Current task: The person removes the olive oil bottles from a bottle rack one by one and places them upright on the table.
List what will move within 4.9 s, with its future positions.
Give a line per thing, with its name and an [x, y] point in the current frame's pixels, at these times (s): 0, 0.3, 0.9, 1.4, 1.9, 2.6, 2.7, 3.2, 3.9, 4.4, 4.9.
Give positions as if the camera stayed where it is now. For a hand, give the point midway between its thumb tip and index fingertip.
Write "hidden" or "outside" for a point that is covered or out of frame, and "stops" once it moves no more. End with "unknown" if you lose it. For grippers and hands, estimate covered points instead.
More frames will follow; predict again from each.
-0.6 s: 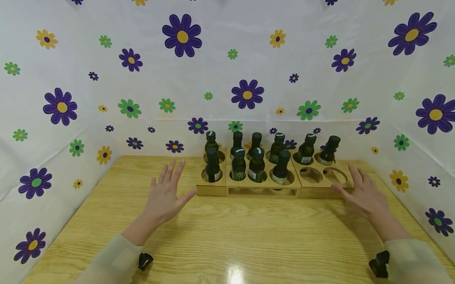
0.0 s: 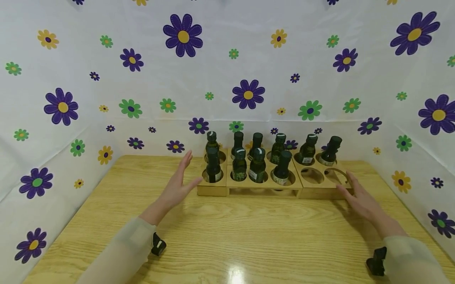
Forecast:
dark olive oil bottle with cream label: [213, 167] [213, 167] [213, 166] [213, 166] [214, 166] [207, 163] [204, 165] [181, 172] [160, 185] [160, 188] [161, 191]
left hand: [199, 163] [206, 159] [214, 160] [214, 162] [216, 163] [209, 161] [207, 162] [184, 170] [162, 181] [162, 184] [164, 186]

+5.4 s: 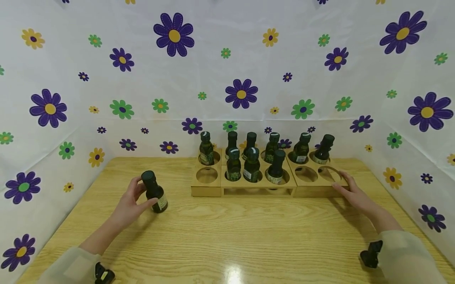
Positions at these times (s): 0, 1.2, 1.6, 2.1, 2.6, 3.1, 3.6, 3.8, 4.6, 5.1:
dark olive oil bottle with green label: [206, 148] [206, 148] [206, 148] [206, 148] [206, 149] [206, 148] [205, 148] [204, 147] [203, 153] [187, 172]
left hand: [157, 186] [194, 153] [200, 149] [201, 147] [207, 146] [209, 145] [207, 146] [206, 144] [204, 151] [188, 169]

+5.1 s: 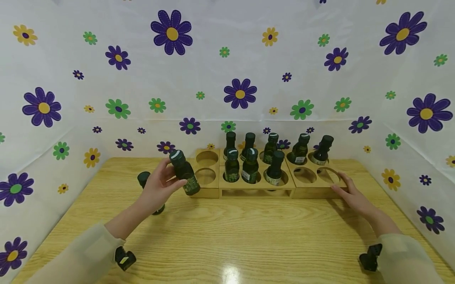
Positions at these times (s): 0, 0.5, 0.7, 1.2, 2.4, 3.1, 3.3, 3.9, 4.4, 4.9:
dark olive oil bottle with green label: [185, 173] [177, 189] [176, 193] stops
left hand: [186, 169] [179, 185] [179, 188] [180, 188] [179, 165] [227, 161] [233, 160] stops

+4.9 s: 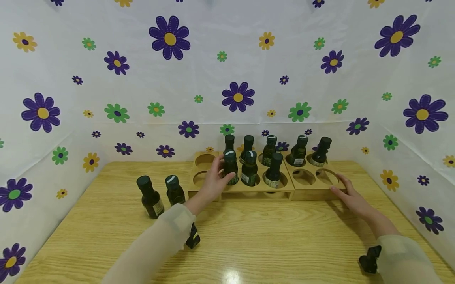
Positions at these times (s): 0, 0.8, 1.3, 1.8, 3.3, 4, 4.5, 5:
dark olive oil bottle with green label: [230, 168] [224, 173] [198, 199] [152, 218] [121, 200] stops
left hand: [233, 163] [226, 169] [200, 193] [155, 209] [125, 193] [115, 183] [166, 177] [215, 171]

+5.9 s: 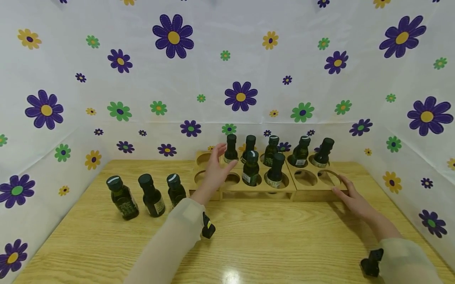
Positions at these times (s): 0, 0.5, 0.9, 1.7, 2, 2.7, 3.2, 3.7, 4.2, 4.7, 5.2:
dark olive oil bottle with cream label: [231, 149] [231, 149] [231, 149] [230, 150] [230, 147] [230, 144] [226, 161] [211, 194] [166, 216] [126, 218] [112, 217]
left hand: [233, 151] [232, 148] [232, 148] [233, 149] [234, 145] [233, 142] [229, 158] [214, 190] [170, 208] [131, 211] [118, 209]

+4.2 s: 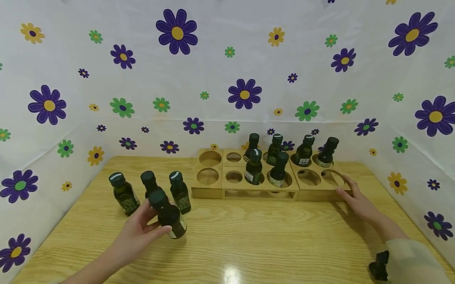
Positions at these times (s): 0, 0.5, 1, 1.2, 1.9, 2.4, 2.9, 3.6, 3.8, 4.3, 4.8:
dark olive oil bottle with cream label: [168, 215] [129, 215] [114, 214] stops
left hand: [173, 206] [133, 208] [121, 206] [120, 206] [111, 200] [131, 186] [200, 175] [241, 157] [246, 159] [255, 163] [257, 164]

